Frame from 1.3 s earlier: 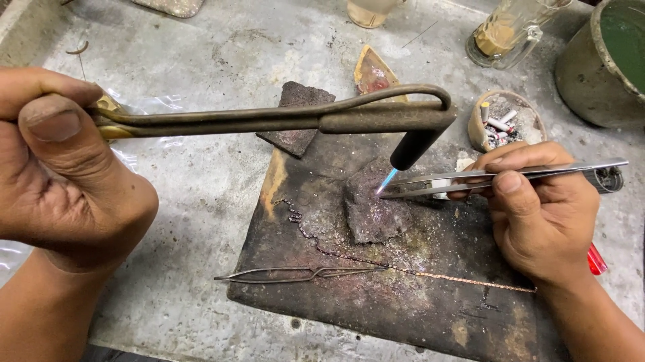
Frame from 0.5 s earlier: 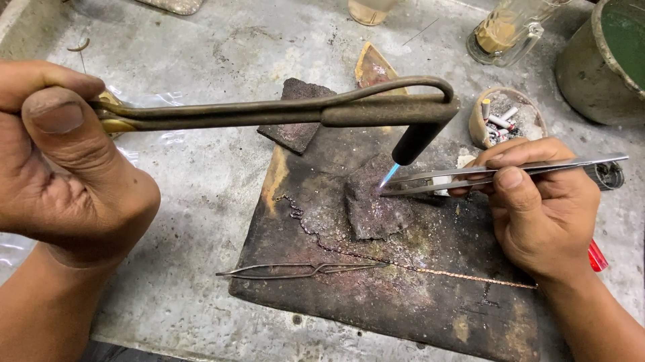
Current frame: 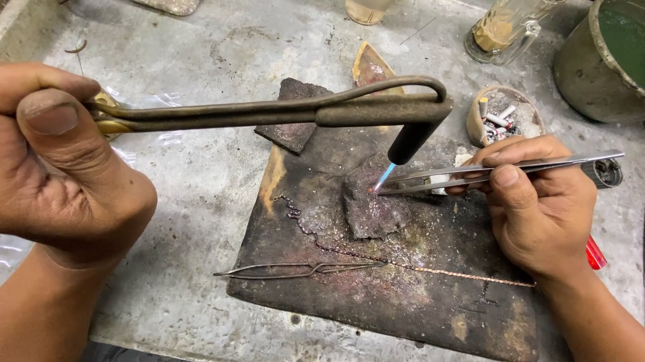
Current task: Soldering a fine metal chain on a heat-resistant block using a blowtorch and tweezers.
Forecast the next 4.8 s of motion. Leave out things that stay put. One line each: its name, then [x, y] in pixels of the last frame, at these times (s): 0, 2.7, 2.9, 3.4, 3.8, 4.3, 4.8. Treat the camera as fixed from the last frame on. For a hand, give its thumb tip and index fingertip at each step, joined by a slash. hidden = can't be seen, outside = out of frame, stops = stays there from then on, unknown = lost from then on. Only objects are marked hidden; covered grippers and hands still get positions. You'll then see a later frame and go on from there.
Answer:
brass blowtorch: [250, 114] hidden hidden [272, 166] [294, 178] [293, 179] [288, 172]
long steel tweezers: [501, 171] [597, 184] [599, 183] [546, 179] [536, 175] [537, 175] [591, 185]
right hand: [504, 168]/[496, 162] [595, 182]/[570, 174] [599, 181]/[574, 173] [565, 171]/[542, 168] [544, 165]/[522, 166] [547, 168]/[524, 165] [608, 179]/[583, 174]

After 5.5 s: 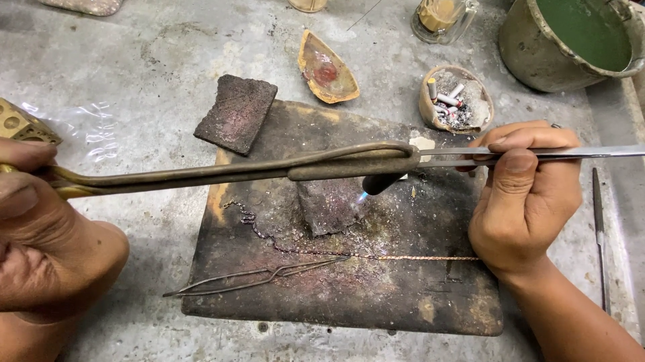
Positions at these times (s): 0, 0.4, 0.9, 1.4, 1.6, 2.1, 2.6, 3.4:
brass blowtorch: [217, 175] [219, 171] [218, 169] [218, 168] [216, 169] [214, 190] [243, 221] [247, 226]
long steel tweezers: [529, 154] [528, 159] [530, 158] [531, 158] [528, 152] [448, 188] [449, 179] [452, 180]
left hand: [9, 187]/[40, 189] [3, 182]/[36, 199] [12, 177]/[43, 184] [10, 176]/[41, 184] [12, 174]/[39, 192] outside/[26, 192] [33, 204]/[58, 180] [35, 227]/[72, 191]
right hand: [524, 151]/[505, 144] [517, 155]/[504, 150] [517, 157]/[503, 150] [519, 155]/[506, 150] [539, 140]/[519, 144] [466, 170]/[444, 185] [456, 173]/[434, 179] [455, 173]/[438, 186]

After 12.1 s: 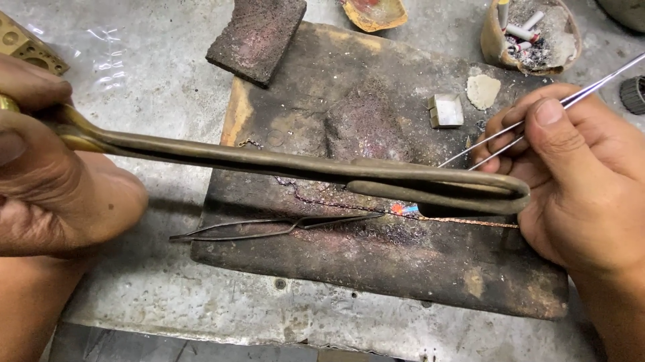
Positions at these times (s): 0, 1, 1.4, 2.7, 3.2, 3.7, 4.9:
brass blowtorch: [264, 163] [264, 163] [264, 163] hidden outside outside hidden
long steel tweezers: [534, 121] [536, 120] [537, 121] [624, 89] outside outside [583, 207]
left hand: [12, 113]/[48, 96] [16, 114]/[52, 97] outside/[58, 110] unknown
right hand: [542, 108]/[512, 127] [540, 108]/[510, 128] [541, 108]/[511, 130] outside/[625, 72] outside [629, 202]/[625, 182] [611, 201]/[604, 199]

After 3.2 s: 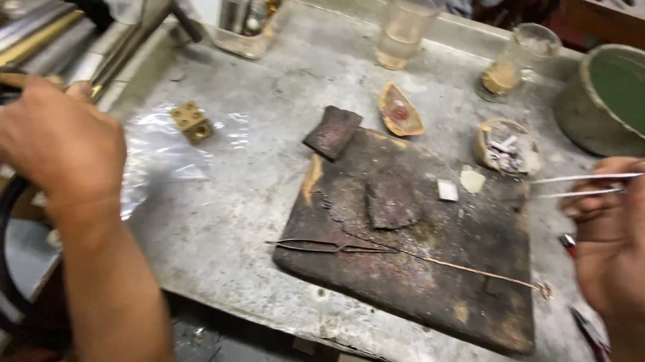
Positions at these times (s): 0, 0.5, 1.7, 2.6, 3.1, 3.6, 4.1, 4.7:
brass blowtorch: [109, 68] [186, 59] hidden hidden hidden hidden hidden hidden
long steel tweezers: [610, 183] [563, 253] [517, 254] [508, 257] stops
left hand: [84, 90]/[62, 108] [262, 127]/[253, 111] [324, 189]/[326, 199] [316, 190]/[341, 209] [317, 194]/[348, 209] [323, 195]/[343, 216] [322, 204]/[342, 216] [319, 204]/[344, 216]
right hand: [630, 187]/[617, 175] [537, 251]/[541, 243] [528, 250]/[530, 252] [532, 253]/[529, 254] stops

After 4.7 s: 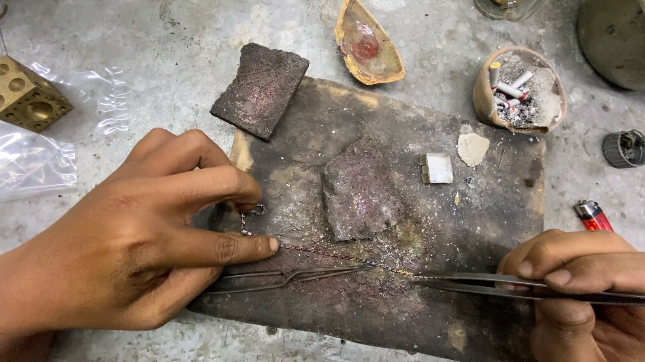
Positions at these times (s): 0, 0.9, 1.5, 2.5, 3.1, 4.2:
long steel tweezers: [534, 289] [529, 286] [528, 287] [526, 278] [525, 276] [525, 256]
left hand: [234, 244]/[281, 256] [234, 245]/[278, 259] [234, 244]/[278, 261] [236, 239]/[282, 251] [240, 235]/[285, 243] [234, 234]/[286, 236]
right hand: [577, 301]/[565, 283] [572, 299]/[562, 279] [570, 298]/[560, 281] [568, 290]/[561, 276] [567, 288]/[561, 272] [558, 256]/[554, 243]

